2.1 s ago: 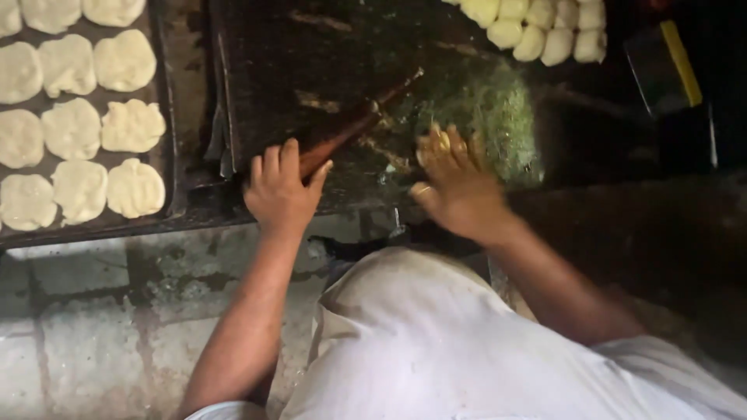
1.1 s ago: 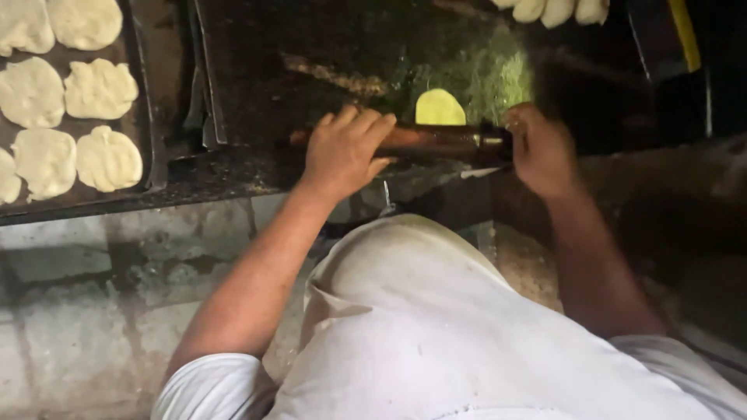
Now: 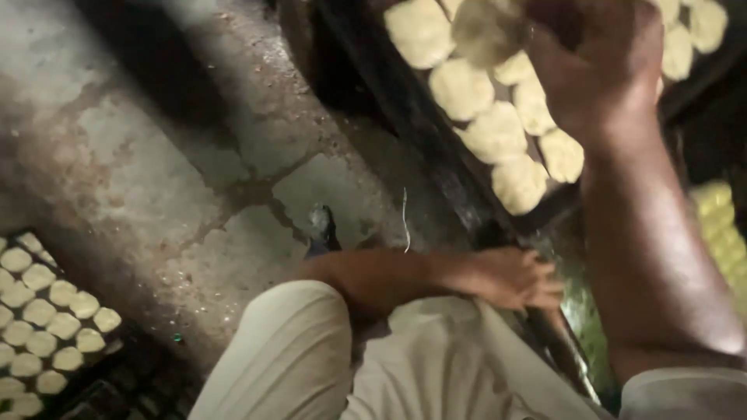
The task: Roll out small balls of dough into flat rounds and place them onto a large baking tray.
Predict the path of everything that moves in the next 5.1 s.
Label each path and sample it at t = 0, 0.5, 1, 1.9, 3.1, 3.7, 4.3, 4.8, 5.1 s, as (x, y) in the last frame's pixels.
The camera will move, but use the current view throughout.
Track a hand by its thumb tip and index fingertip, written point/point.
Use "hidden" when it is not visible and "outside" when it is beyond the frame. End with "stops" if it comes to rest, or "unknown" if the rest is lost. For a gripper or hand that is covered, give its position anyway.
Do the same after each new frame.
dark wooden rolling pin: (549, 321) (518, 324) (505, 331) (541, 281) (523, 336) (569, 313) (516, 320) (538, 354) (542, 341)
small dough piece: hidden hidden hidden (565, 365) (549, 349) (618, 208) hidden hidden hidden
small dough piece: hidden hidden hidden hidden hidden hidden hidden (700, 364) (681, 346)
left hand: (529, 308)/(557, 300) (506, 329)/(528, 317) (486, 324)/(506, 320) (518, 288)/(540, 263) (500, 335)/(544, 330) (540, 301)/(574, 298) (510, 320)/(526, 312) (505, 348)/(541, 335) (509, 338)/(546, 317)
right hand: (530, 52)/(527, 29) (394, 36)/(381, 28) (613, 276)/(600, 247) (550, 379)/(584, 356) (563, 357)/(575, 355) (668, 207)/(694, 201) outside (630, 342)/(634, 328) (663, 346)/(674, 336)

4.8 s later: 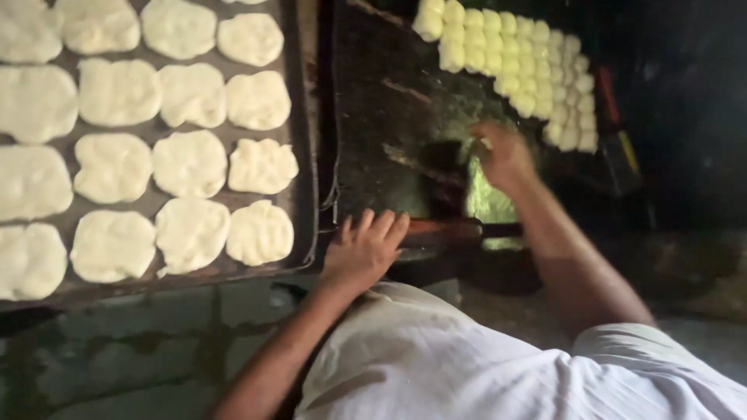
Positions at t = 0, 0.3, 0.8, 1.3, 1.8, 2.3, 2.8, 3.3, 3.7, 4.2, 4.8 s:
dark wooden rolling pin: (420, 232) (414, 219) (402, 196) (450, 226) (447, 241) (434, 237) (429, 263) (425, 252) (445, 242) (438, 200) (504, 240)
small dough piece: (524, 104) (518, 98) (502, 225) (487, 232) (487, 232) (455, 190) hidden hidden hidden hidden hidden
small dough piece: (553, 133) (553, 133) (553, 133) (553, 133) (553, 133) (553, 133) (553, 133) (553, 133) (553, 133) (549, 220) (526, 229)
left hand: (398, 254)/(406, 219) (393, 245)/(394, 205) (395, 220)/(381, 191) (444, 229)/(429, 204) (429, 257)/(444, 220) (410, 248)/(423, 219) (413, 253)/(419, 238) (402, 260)/(412, 233) (419, 263)/(425, 224) (432, 225)/(421, 195) (487, 253)/(484, 217)
right hand: (477, 142)/(469, 130) (514, 109)/(511, 94) (492, 244)/(495, 211) (520, 207)/(519, 208) (499, 210)/(495, 202) (476, 166)/(479, 164) outside (3, 145)/outside (505, 147)/(504, 127) (536, 219)/(521, 198) (571, 229)/(570, 226)

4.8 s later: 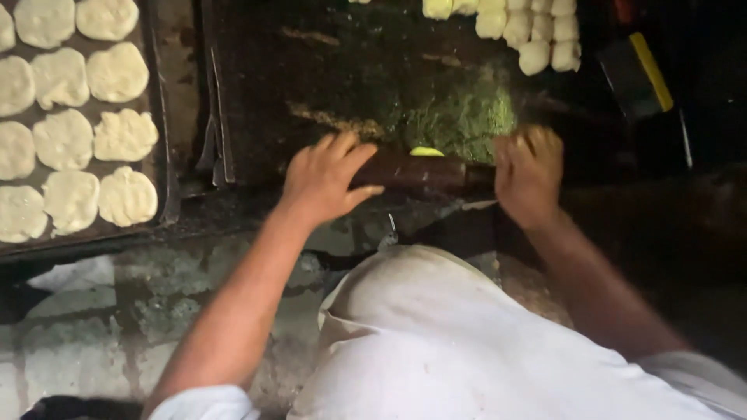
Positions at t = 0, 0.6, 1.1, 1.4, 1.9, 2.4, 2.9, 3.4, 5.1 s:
dark wooden rolling pin: (403, 173) (365, 193) (345, 177) (354, 197) (387, 215) (381, 194) (360, 160) (443, 192) (340, 221)
small dough piece: (427, 156) (412, 160) (157, 106) hidden hidden hidden hidden hidden hidden
small dough piece: (533, 57) (533, 57) hidden hidden hidden (593, 11) (474, 176) (466, 203) hidden
left hand: (378, 189)/(369, 147) (341, 215)/(352, 172) (316, 183)/(316, 168) (334, 197)/(339, 172) (344, 186)/(344, 186) (356, 223)/(350, 177) (356, 187)/(331, 154) (412, 209)/(404, 168) (321, 215)/(320, 194)
right hand: (502, 149)/(501, 146) (434, 148)/(431, 133) (198, 65)/(188, 61) unknown

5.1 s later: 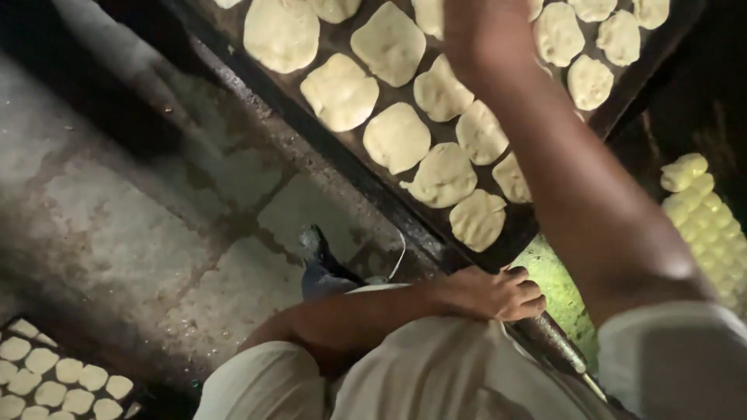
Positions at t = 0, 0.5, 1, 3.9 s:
dark wooden rolling pin: (537, 330) (550, 350) (564, 321) (560, 340)
small dough piece: (707, 405) (707, 405) (677, 406) hidden
left hand: (522, 307)/(538, 296) (512, 347)/(554, 328) (538, 330)/(565, 302) (531, 338)/(559, 325)
right hand: (449, 0)/(452, 5) (662, 331)/(651, 310) (650, 389)/(664, 375) outside

